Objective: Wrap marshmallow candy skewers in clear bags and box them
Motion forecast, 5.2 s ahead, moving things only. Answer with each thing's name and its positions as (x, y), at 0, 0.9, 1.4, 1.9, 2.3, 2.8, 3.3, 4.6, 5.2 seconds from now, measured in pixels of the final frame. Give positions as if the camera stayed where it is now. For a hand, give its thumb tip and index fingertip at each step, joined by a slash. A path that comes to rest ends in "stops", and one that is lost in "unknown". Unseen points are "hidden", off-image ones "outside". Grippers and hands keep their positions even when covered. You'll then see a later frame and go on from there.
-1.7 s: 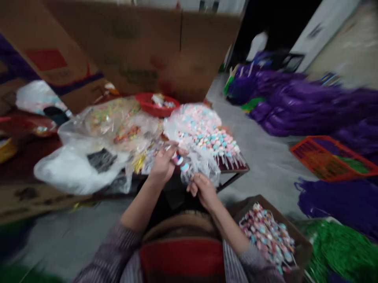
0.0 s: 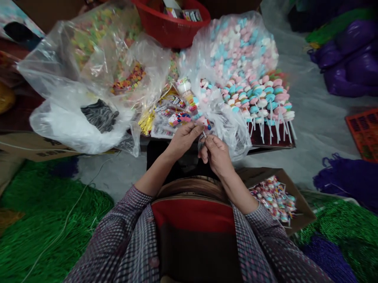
marshmallow skewer in clear bag: (193, 108) (187, 109) (182, 108) (213, 123) (203, 125) (201, 124) (148, 105) (179, 108) (183, 112)
gold twist tie: hidden hidden hidden hidden hidden hidden (171, 97) (177, 123) (179, 129)
left hand: (206, 123)/(201, 134) (199, 113)/(198, 105) (199, 120)/(197, 129) (207, 134)/(204, 136) (194, 134)/(197, 136) (194, 136)/(195, 139) (155, 113)/(159, 122) unknown
right hand: (207, 135)/(202, 142) (201, 134)/(197, 143) (196, 138)/(197, 144) (199, 122)/(205, 118) (189, 126)/(193, 118) (192, 122)/(194, 118) (174, 96)/(173, 101) (179, 124)/(179, 128) (178, 124)/(184, 129)

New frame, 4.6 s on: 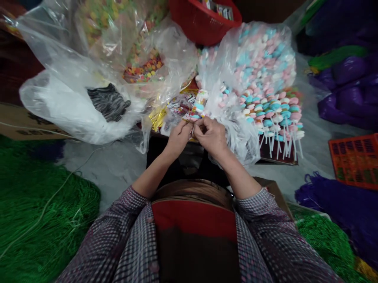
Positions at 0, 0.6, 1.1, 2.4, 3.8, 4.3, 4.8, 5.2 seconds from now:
marshmallow skewer in clear bag: (198, 108) (204, 113) (204, 115) (194, 142) hidden hidden hidden hidden
gold twist tie: (193, 123) (196, 131) (199, 132) (197, 126) hidden hidden hidden hidden
clear printed candy bag: hidden hidden hidden (179, 120) (185, 119) (188, 113) (210, 136) (220, 143)

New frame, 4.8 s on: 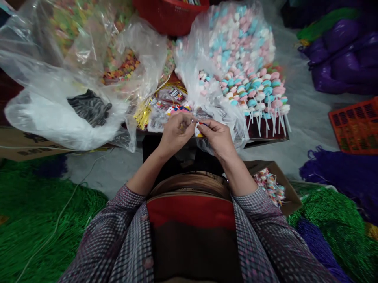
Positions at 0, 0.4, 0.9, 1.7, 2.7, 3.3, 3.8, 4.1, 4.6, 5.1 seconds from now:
clear printed candy bag: (192, 124) (202, 130) (202, 126) (200, 122) (180, 114) (175, 112) (173, 113) (174, 114) (184, 122) (186, 123)
pastel marshmallow skewer: hidden hidden hidden hidden (265, 77) (242, 98) (219, 113) (212, 118) (212, 126) (193, 128)
left hand: (196, 122)/(189, 126) (199, 134)/(192, 134) (198, 123)/(190, 131) (195, 117)/(191, 127) (176, 108)/(175, 118) (171, 102)/(171, 114) (163, 104)/(167, 116) (167, 107)/(170, 116) (174, 113)/(176, 121) (163, 106)/(186, 111)
right hand: (194, 123)/(194, 124) (206, 126)/(211, 131) (210, 119)/(213, 128) (213, 112)/(216, 129) unknown

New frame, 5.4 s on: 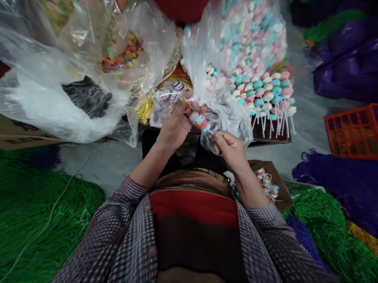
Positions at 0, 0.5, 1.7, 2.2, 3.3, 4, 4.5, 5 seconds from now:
clear printed candy bag: (193, 115) (186, 105) (189, 104) (202, 111) (166, 96) (155, 96) stops
pastel marshmallow skewer: (196, 118) (188, 109) (191, 109) (200, 115) (162, 98) (152, 96) stops
left hand: (177, 92)/(191, 93) (195, 105)/(202, 110) (202, 112)/(206, 112) (212, 128)/(206, 141) (168, 108)/(170, 121) (158, 105)/(165, 117) (159, 103)/(164, 117) (160, 102)/(165, 116)
right hand: (215, 135)/(209, 139) (202, 136)/(199, 138) (200, 135)/(194, 126) (224, 120)/(211, 116) (177, 82)/(176, 85) (194, 80)/(190, 82) (184, 81)/(189, 82) (189, 77)/(184, 77)

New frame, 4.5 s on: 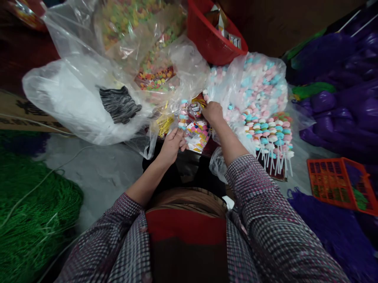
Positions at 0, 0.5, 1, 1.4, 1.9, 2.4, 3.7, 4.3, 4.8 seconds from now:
clear printed candy bag: (183, 116) (184, 115) (183, 114) (182, 114) (187, 112) (199, 117) (225, 128) (217, 145) (227, 136)
pastel marshmallow skewer: (183, 117) (184, 117) (183, 116) (182, 116) (187, 113) (198, 119) (222, 132) (217, 149) (219, 136)
gold twist tie: hidden (204, 103) (199, 102) (201, 109) (200, 121) (193, 132) (218, 145) (214, 158) (218, 151)
left hand: (185, 124)/(184, 136) (187, 123)/(184, 135) (186, 125)/(184, 135) (185, 122)/(183, 134) (190, 120)/(189, 131) (199, 128)/(195, 137) (218, 144)/(207, 154) (221, 151)/(208, 164) (224, 149)/(211, 159)
right hand: (202, 106)/(205, 107) (209, 104)/(203, 103) (202, 104)/(202, 101) (204, 110)/(202, 113) (202, 125)/(201, 127) (203, 135)/(201, 138) (221, 141)/(213, 147) (219, 151)/(217, 159) (220, 150)/(215, 155)

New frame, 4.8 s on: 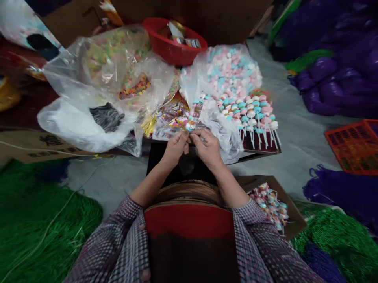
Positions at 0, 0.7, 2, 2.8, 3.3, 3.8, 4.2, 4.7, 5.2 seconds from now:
clear printed candy bag: (193, 119) (178, 121) (194, 151) hidden hidden hidden hidden hidden hidden
pastel marshmallow skewer: (191, 123) (181, 124) (191, 153) (283, 209) hidden hidden hidden hidden hidden
gold twist tie: (189, 134) (184, 128) (196, 147) hidden hidden hidden hidden hidden hidden
left hand: (189, 129)/(188, 143) (172, 114)/(182, 133) (199, 142)/(190, 161) (176, 129)/(177, 128) (168, 120)/(170, 124) (181, 117)/(179, 115) (177, 113)/(180, 115) (181, 118)/(181, 121) (183, 119)/(183, 121)
right hand: (191, 133)/(189, 139) (188, 125)/(186, 129) (199, 145)/(197, 149) (263, 175)/(262, 171) (198, 146)/(188, 146) (197, 146)/(190, 146) (196, 147)/(189, 148) (185, 121)/(185, 121) (184, 117)/(189, 116)

